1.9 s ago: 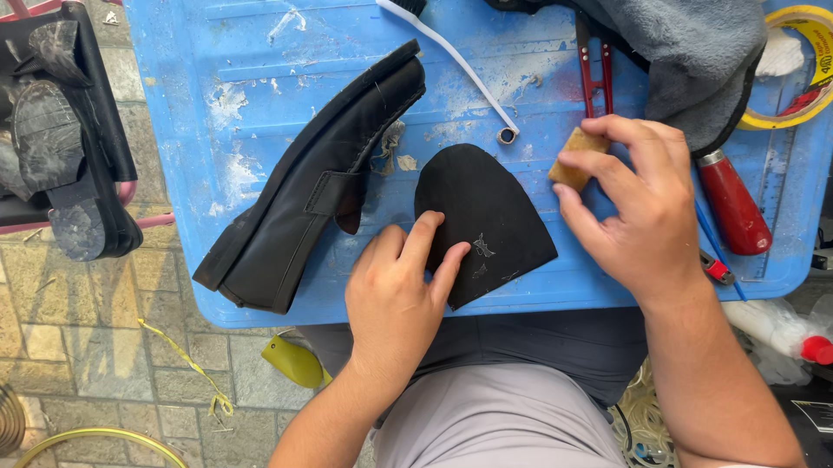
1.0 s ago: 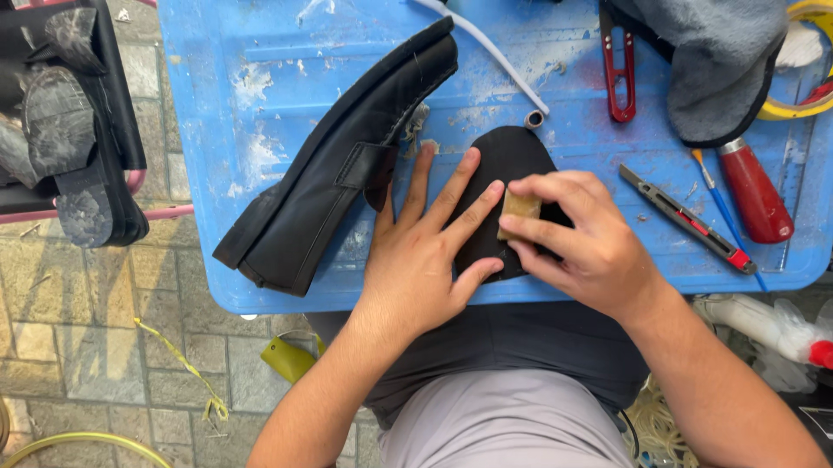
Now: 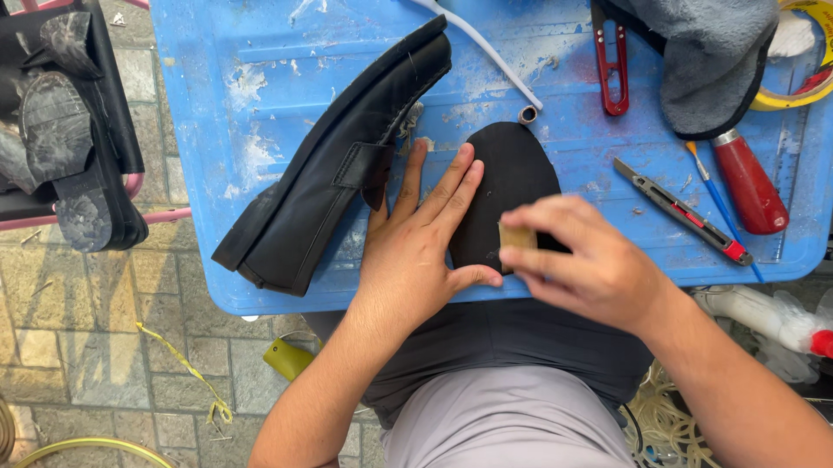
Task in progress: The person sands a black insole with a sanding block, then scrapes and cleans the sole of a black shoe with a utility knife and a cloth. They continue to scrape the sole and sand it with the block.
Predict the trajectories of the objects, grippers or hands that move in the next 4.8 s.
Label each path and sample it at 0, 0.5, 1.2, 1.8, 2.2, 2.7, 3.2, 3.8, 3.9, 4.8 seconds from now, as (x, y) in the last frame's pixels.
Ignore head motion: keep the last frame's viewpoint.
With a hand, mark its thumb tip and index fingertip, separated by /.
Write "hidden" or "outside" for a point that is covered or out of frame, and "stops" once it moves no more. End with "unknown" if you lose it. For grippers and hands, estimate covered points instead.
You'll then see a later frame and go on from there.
tan sanding block: (518, 243) (518, 246) (507, 199) (517, 230) (512, 221) (524, 227) (559, 226) (506, 209) (508, 216) (505, 209)
left hand: (500, 289)/(477, 162) (501, 291)/(477, 163) (500, 293)/(478, 166) (500, 291)/(476, 161) (503, 289)/(478, 162) (502, 291)/(480, 163) (503, 279)/(511, 236) (497, 284)/(474, 180) stops
right hand: (524, 278)/(505, 254) (526, 280)/(503, 259) (513, 230)/(495, 208) (527, 264)/(506, 244) (519, 252)/(501, 233) (527, 261)/(511, 240) (578, 214)/(567, 196) (511, 236)/(488, 206) (514, 246)/(488, 216) (518, 237)/(495, 217)

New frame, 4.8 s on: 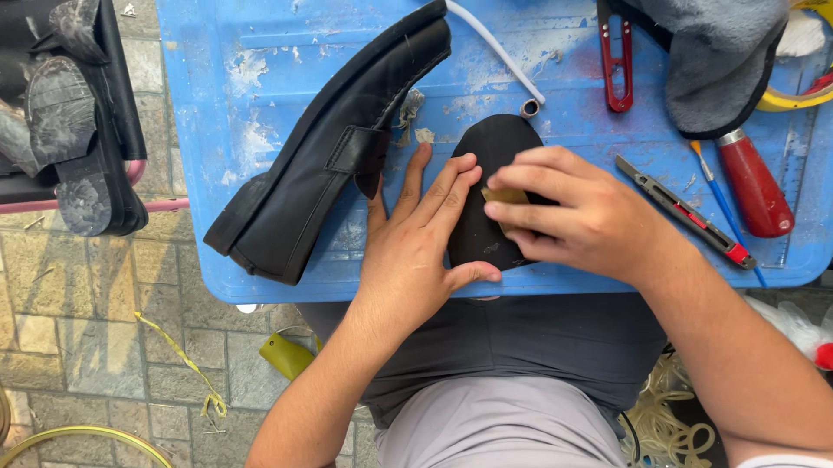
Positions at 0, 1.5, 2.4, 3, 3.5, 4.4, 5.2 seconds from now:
black insole: (496, 190) (503, 194) (512, 177) (504, 168) (502, 167) stops
tan sanding block: (505, 202) (529, 264) (522, 235) (566, 158) (559, 149) (563, 137) (552, 215)
left hand: (499, 284)/(472, 167) (500, 289)/(475, 168) (509, 278)/(471, 164) (519, 220)/(518, 149) (514, 221)/(525, 156) stops
right hand: (518, 231)/(493, 209) (535, 290)/(512, 270) (513, 259)/(514, 230) (554, 186)/(555, 149) (552, 172)/(549, 144) (550, 163)/(550, 133) (551, 237)/(540, 214)

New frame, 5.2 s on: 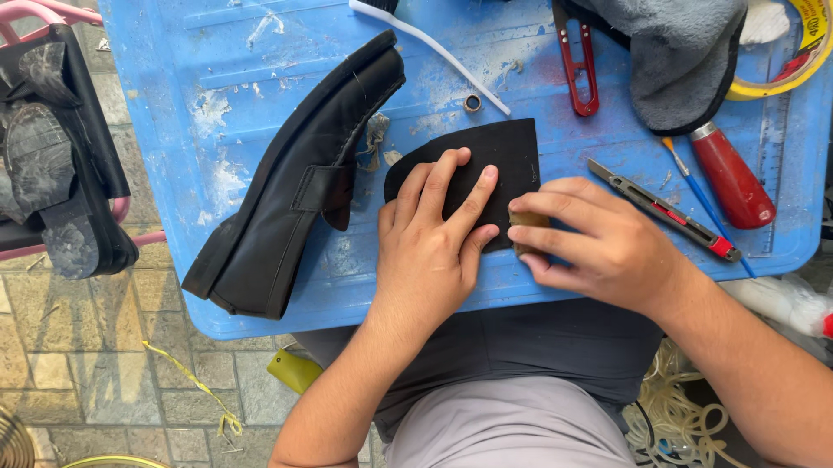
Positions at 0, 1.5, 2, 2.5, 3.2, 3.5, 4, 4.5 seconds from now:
black insole: (471, 185) (469, 183) (471, 183) (470, 183) (479, 200) (491, 232) (484, 252) (484, 256)
tan sanding block: (528, 230) (528, 229) (528, 218) (542, 228) (601, 190) (577, 221) (557, 216) (552, 232)
left hand: (492, 232)/(493, 171) (495, 229)/(491, 171) (496, 231)/(494, 171) (498, 229)/(494, 169) (517, 230)/(491, 114) (520, 231)/(495, 171) (524, 248)/(515, 226) (522, 227)/(517, 220)
right hand: (530, 251)/(516, 232) (528, 250)/(514, 231) (526, 242)/(513, 219) (535, 258)/(526, 231) (582, 215)/(605, 160) (572, 244)/(565, 191) (550, 230)/(548, 189) (544, 231)/(542, 206)

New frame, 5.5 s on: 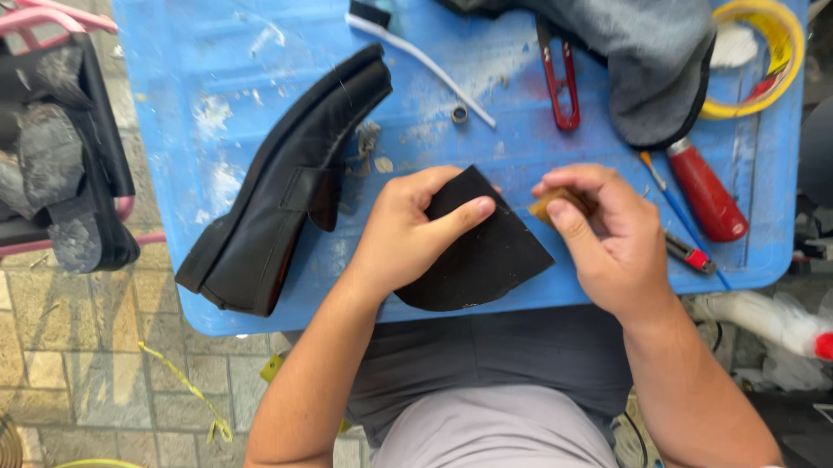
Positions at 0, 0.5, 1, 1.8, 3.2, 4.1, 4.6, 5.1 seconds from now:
black insole: (476, 247) (511, 270) (501, 261) (498, 261) (428, 217) (426, 230) stops
tan sanding block: (557, 205) (530, 223) (530, 223) (530, 223) (498, 197) (497, 198) (493, 190) (488, 202)
left hand: (487, 205)/(491, 195) (472, 271)/(452, 236) (517, 290)/(481, 254) (501, 314)/(492, 296) (477, 249)/(465, 187) (479, 250)/(473, 183) (466, 236)/(473, 184) (468, 236)/(473, 183)
right hand: (555, 201)/(548, 181) (541, 282)/(528, 247) (539, 311)/(541, 276) (541, 312)/(544, 278) (517, 234)/(499, 196) (501, 227)/(492, 201) (499, 217)/(490, 193) (493, 226)/(488, 210)

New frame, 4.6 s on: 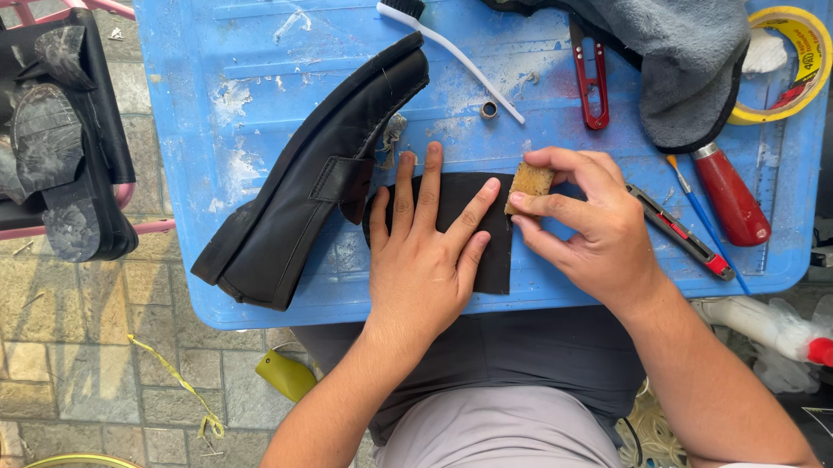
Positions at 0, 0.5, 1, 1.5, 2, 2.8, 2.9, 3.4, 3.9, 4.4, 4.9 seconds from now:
black insole: (445, 230) (444, 230) (445, 230) (445, 229) (445, 230) (443, 229) (438, 214) (442, 188) (441, 189) (434, 185) (437, 183)
tan sanding block: (528, 190) (522, 202) (526, 242) (528, 260) (522, 262) (520, 286) (531, 257) (540, 236) (536, 219) (504, 206) (512, 215)
left hand: (486, 235)/(495, 184) (488, 235)/(496, 183) (486, 233)/(494, 183) (487, 234)/(495, 184) (487, 234)/(495, 184) (486, 233)/(491, 181) (476, 216)/(476, 161) (475, 186)/(470, 132) stops
right hand: (520, 218)/(515, 193) (514, 226)/(511, 210) (522, 273)/(516, 256) (526, 296)/(520, 276) (522, 293)/(516, 275) (522, 317)/(513, 298) (531, 289)/(529, 269) (536, 266)/(521, 242) (533, 249)/(522, 228) (502, 237)/(494, 218) (510, 247)/(506, 232)

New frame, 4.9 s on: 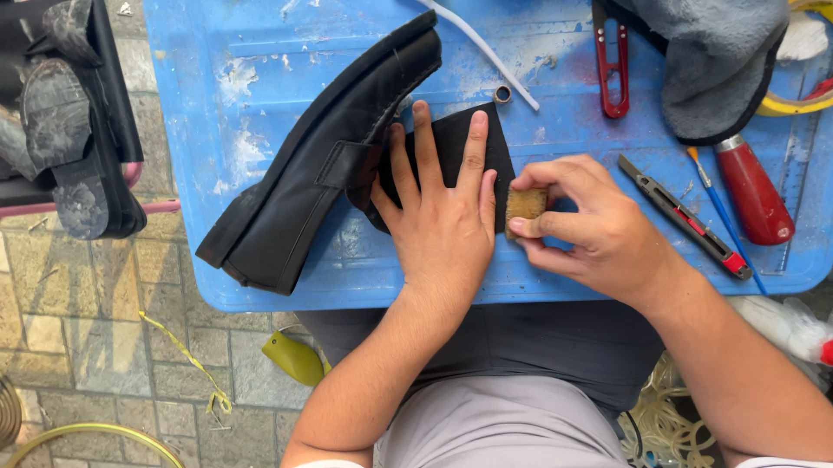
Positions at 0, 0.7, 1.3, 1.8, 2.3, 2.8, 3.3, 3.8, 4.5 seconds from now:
black insole: (448, 174) (464, 182) (489, 185) (493, 187) (492, 180) (492, 182) (488, 183) (488, 180) (501, 231)
tan sanding block: (526, 211) (562, 185) (530, 225) (542, 240) (538, 238) (557, 210) (572, 201) (542, 226) (604, 183)
left hand: (490, 177)/(483, 116) (447, 211)/(475, 133) (482, 224)/(462, 168) (480, 229)/(461, 173) (489, 241)/(523, 189) (492, 236)/(526, 186) (497, 235)/(525, 185) (495, 237)/(525, 185) (510, 236)/(503, 200)
right hand: (522, 242)/(519, 226) (549, 216)/(549, 188) (524, 253)/(518, 231) (529, 268)/(529, 247) (526, 266)/(524, 242) (542, 236)/(545, 211) (550, 226)/(554, 204) (527, 254)/(527, 230) (532, 247)/(561, 180)

